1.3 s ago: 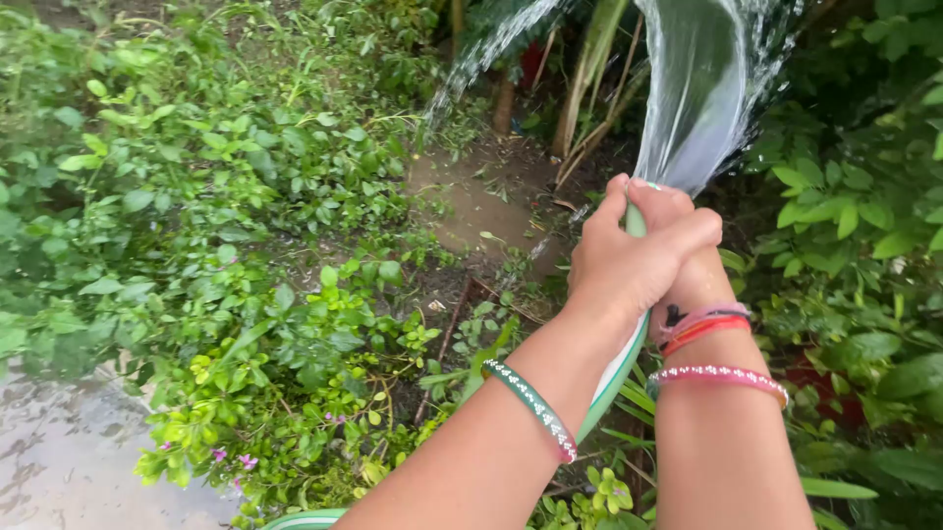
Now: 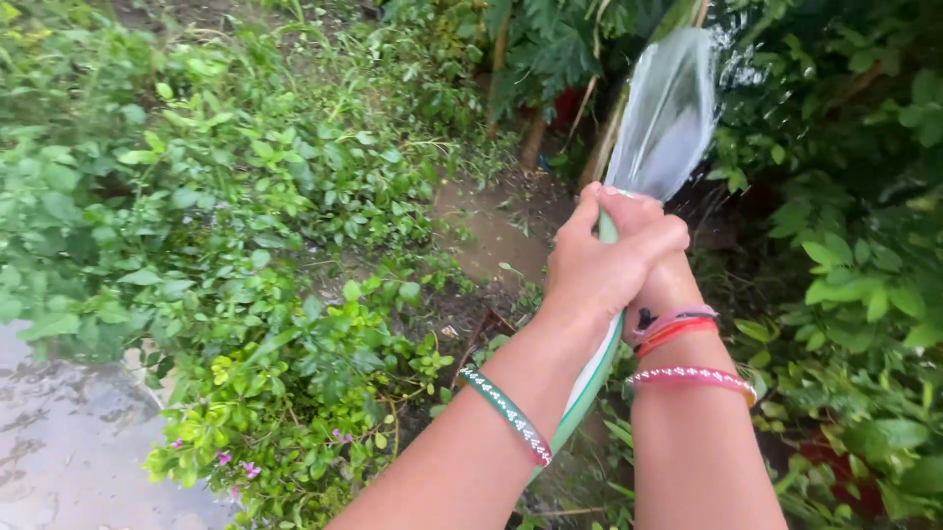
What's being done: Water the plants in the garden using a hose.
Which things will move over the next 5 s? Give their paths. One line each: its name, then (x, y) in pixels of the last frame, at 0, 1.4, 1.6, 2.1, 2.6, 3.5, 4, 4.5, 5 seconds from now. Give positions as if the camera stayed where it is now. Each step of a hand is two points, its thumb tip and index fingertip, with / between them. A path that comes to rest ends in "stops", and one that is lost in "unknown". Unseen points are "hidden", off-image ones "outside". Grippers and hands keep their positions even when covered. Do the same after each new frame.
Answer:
green garden hose with white stripe: (595, 371) outside outside outside (641, 416) (524, 336) (616, 458) outside (781, 480)
left hand: (678, 232)/(627, 200) (863, 485)/(735, 376) outside/(770, 404) (923, 479)/(779, 360) (767, 280)/(719, 247) (584, 199)/(559, 182) (764, 359)/(644, 265) outside/(782, 333) outside/(859, 194)
right hand: (599, 187)/(586, 212) (760, 384)/(730, 376) (792, 413)/(764, 399) (807, 371)/(776, 369) (655, 259)/(656, 227) (532, 170)/(523, 190) (663, 266)/(641, 280) (813, 331)/(780, 326) (925, 202)/(856, 185)

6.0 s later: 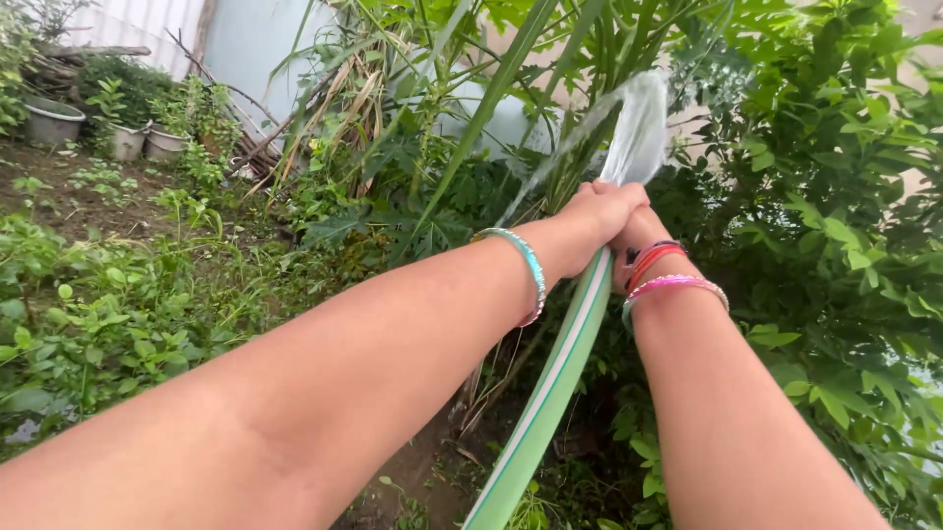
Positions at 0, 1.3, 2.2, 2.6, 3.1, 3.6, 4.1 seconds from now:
green garden hose with white stripe: (569, 353) (569, 365) (492, 430) (465, 476) (500, 481) (497, 516) outside
left hand: (647, 192)/(617, 200) (646, 215)/(630, 227) (539, 299)/(495, 295) (471, 321)/(433, 318) (517, 345)/(453, 336) (543, 403)/(489, 386) (588, 465)/(542, 424)
right hand: (596, 180)/(597, 210) (605, 200)/(595, 227) (479, 254)/(471, 287) (411, 294)/(414, 329) (459, 312)/(460, 342) (503, 377)/(500, 400) (553, 446)/(545, 467)

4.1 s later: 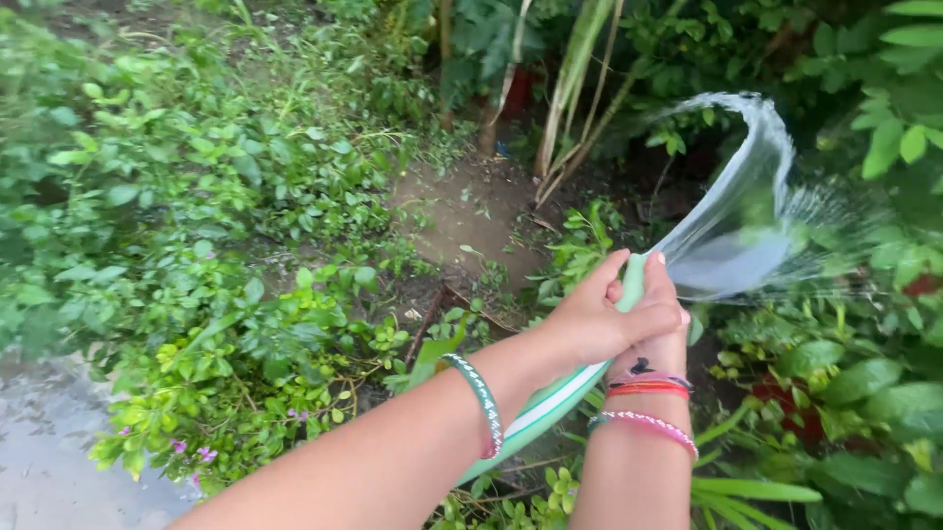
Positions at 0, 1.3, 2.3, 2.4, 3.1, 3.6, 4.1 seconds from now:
green garden hose with white stripe: (560, 395) outside (483, 361) (495, 369) (520, 383) (517, 396) (514, 400)
left hand: (677, 320)/(617, 254) (852, 473)/(769, 400) (477, 222)/(439, 219) (491, 244)/(459, 235) (478, 257)/(448, 261) (471, 269)/(438, 291) (490, 275)/(450, 288)
right hand: (624, 266)/(613, 287) (779, 362)/(747, 369) (459, 202)/(456, 222) (477, 224)/(472, 243) (461, 248)/(463, 273) (455, 270)/(453, 294) (471, 267)/(467, 290)

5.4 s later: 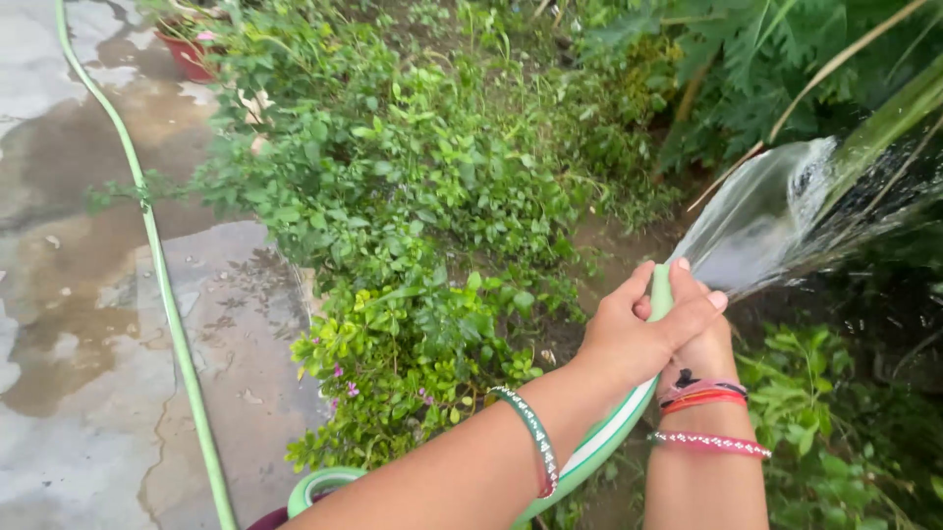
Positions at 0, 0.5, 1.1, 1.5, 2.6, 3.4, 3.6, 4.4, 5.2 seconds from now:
green garden hose with white stripe: (616, 421) (630, 431) (628, 350) (625, 338) (600, 314) (613, 317) (610, 319) (609, 333) (592, 324)
left hand: (715, 303)/(677, 273) (746, 279)/(701, 248) (684, 206)/(661, 207) (681, 199)/(644, 188) (667, 196)/(616, 186) (666, 184)/(620, 191) (657, 185)/(613, 193) (667, 209)/(629, 212) (672, 227)/(659, 212)
right hand: (680, 260)/(660, 274) (691, 213)/(664, 238) (649, 183)/(635, 211) (649, 180)/(636, 199) (643, 177)/(624, 195) (637, 179)/(618, 201) (630, 183)/(615, 202) (640, 203)/(624, 222) (621, 210)/(628, 199)

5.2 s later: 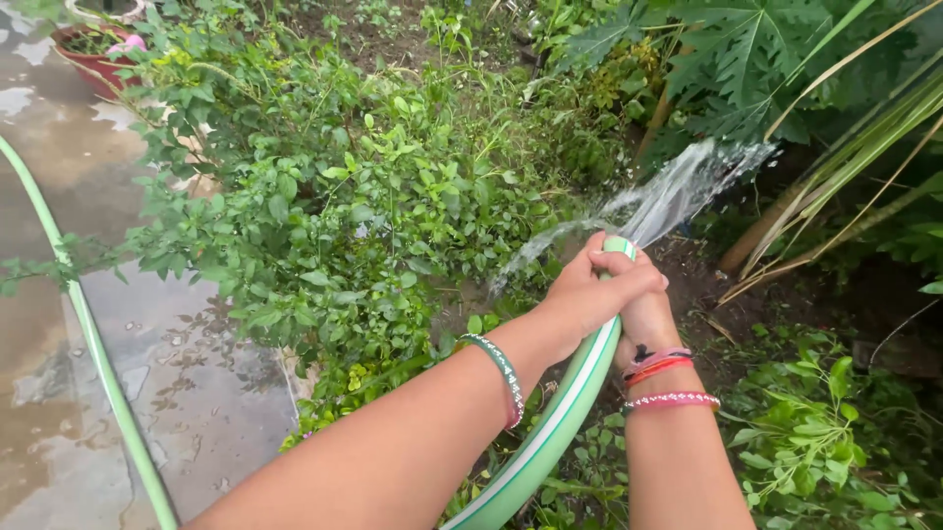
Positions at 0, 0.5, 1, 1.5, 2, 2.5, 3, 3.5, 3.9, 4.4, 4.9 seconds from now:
green garden hose with white stripe: (581, 383) (578, 388) (572, 387) (567, 386) (565, 381) (560, 381) (560, 380) (578, 375) stops
left hand: (661, 281)/(641, 255) (658, 279)/(632, 251) (640, 273)/(617, 255) (630, 273)/(607, 258) (625, 266)/(601, 251) (619, 269)/(596, 251) (617, 266)/(595, 248) (665, 237)/(614, 193) (675, 223)/(597, 169) (670, 237)/(601, 179) (667, 235)/(597, 182)
right hand: (601, 253)/(605, 236) (601, 250)/(603, 243) (586, 250)/(586, 244) (575, 252)/(580, 249) (568, 246)/(571, 243) (564, 249)/(566, 241) (562, 249)/(564, 241) (590, 205)/(601, 191) (591, 187)/(602, 173) (593, 196)/(598, 180) (591, 197)/(597, 183)

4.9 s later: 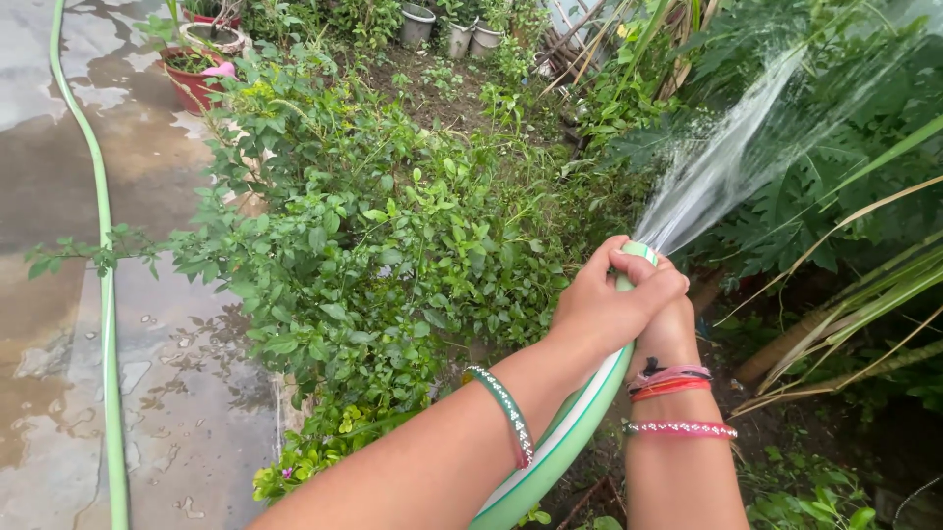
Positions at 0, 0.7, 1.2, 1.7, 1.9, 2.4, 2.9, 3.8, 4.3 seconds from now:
green garden hose with white stripe: (592, 400) (589, 406) (585, 407) (582, 409) (581, 410) (578, 413) (575, 411) (574, 413) (569, 420)
left hand: (679, 282)/(626, 240) (671, 292)/(619, 250) (664, 294)/(615, 255) (658, 296)/(609, 259) (655, 298)/(602, 261) (650, 304)/(602, 268) (649, 305)/(595, 268) (645, 309)/(593, 273) (641, 317)/(595, 285)
right hand: (620, 251)/(626, 243) (614, 262)/(618, 253) (607, 266)/(611, 259) (600, 269)/(603, 262) (599, 271)/(602, 266) (594, 277)/(596, 270) (592, 278)/(593, 275) (591, 284)/(592, 284) (589, 296)/(591, 288)

